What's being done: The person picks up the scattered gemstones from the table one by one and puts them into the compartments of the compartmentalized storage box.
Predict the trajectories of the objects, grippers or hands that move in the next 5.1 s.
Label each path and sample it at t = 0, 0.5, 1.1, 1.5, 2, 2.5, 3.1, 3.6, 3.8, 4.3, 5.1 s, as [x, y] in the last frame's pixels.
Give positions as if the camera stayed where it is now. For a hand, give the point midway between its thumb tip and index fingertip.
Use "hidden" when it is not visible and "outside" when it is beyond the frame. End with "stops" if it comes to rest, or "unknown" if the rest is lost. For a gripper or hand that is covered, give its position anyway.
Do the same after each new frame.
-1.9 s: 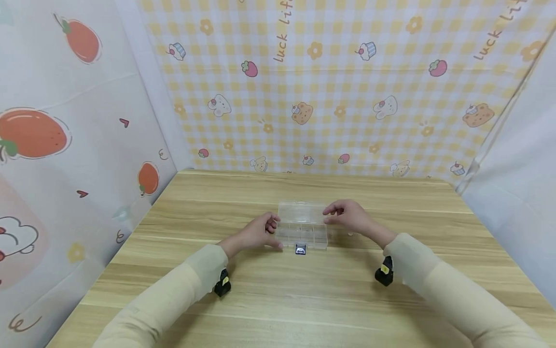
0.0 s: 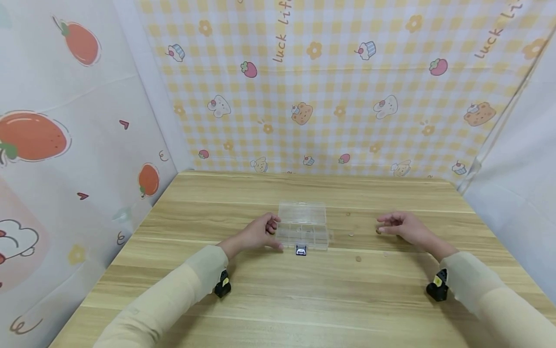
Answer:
amber gemstone: [378, 232] [378, 232] [378, 231] [378, 231] [378, 231] [376, 230] [366, 224] [355, 222] [349, 221] [337, 222] [323, 226]
right hand: [378, 226] [377, 230] [376, 231] [375, 232] [375, 233] [375, 229] [364, 225] [353, 224] [347, 223] [336, 224] [320, 229]

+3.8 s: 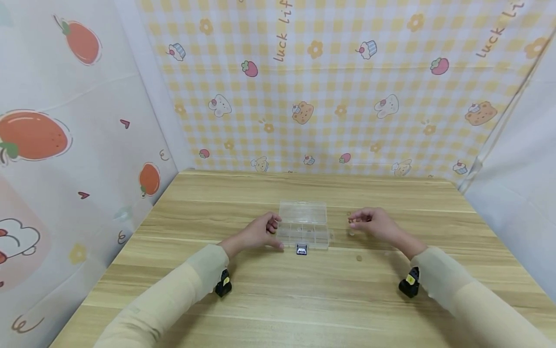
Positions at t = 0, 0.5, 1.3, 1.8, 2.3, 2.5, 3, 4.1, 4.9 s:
amber gemstone: [350, 220] [338, 221] [324, 225] [321, 227] stops
right hand: [348, 223] [337, 224] [321, 228] [318, 230] [317, 229] [318, 230] [321, 228] [354, 230] [382, 246]

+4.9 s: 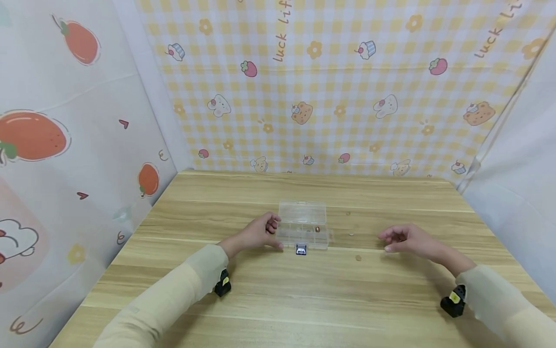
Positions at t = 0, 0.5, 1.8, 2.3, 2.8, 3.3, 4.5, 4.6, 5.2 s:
small clear gemstone: [386, 253] [386, 253] [385, 253] [384, 253] [384, 253] [374, 248] [327, 233] [323, 232] [300, 229]
right hand: [381, 245] [385, 252] [383, 254] [384, 255] [383, 254] [374, 249] [325, 235] [321, 235] [297, 231]

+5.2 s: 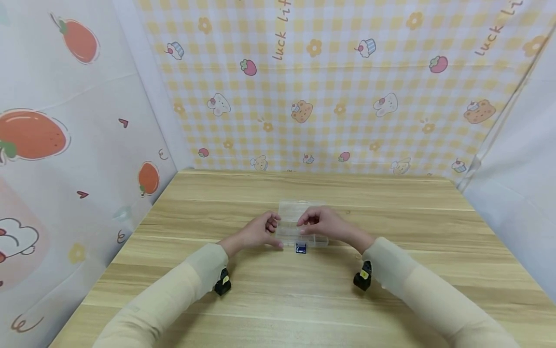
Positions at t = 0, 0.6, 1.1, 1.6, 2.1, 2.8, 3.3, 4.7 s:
small clear gemstone: [300, 228] [282, 231] [281, 233] [281, 235] hidden hidden hidden hidden
right hand: [296, 230] [279, 233] [277, 235] [277, 237] [279, 233] [300, 223] [321, 224] [350, 232]

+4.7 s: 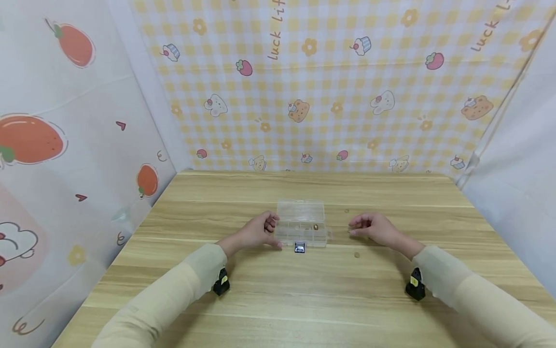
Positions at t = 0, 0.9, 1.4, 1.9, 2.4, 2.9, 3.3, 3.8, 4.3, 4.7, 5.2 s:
tiny pale gemstone: [350, 232] [349, 231] [350, 231] [349, 230] [340, 226] [327, 222] [311, 222] [296, 225] [290, 229] stops
right hand: [349, 231] [346, 232] [347, 233] [347, 230] [339, 228] [324, 224] [309, 225] [293, 227] [287, 230] stops

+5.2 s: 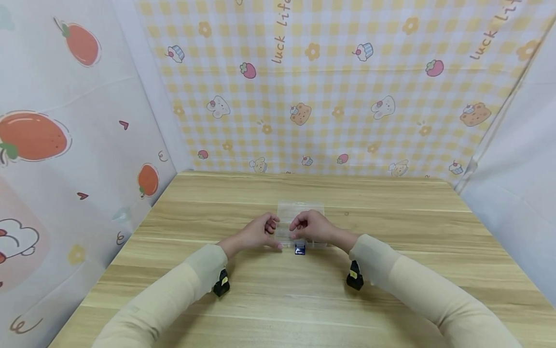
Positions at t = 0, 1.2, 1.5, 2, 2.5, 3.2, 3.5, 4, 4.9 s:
right hand: [288, 235] [313, 229] [325, 231] [344, 238] [354, 250] [355, 258] stops

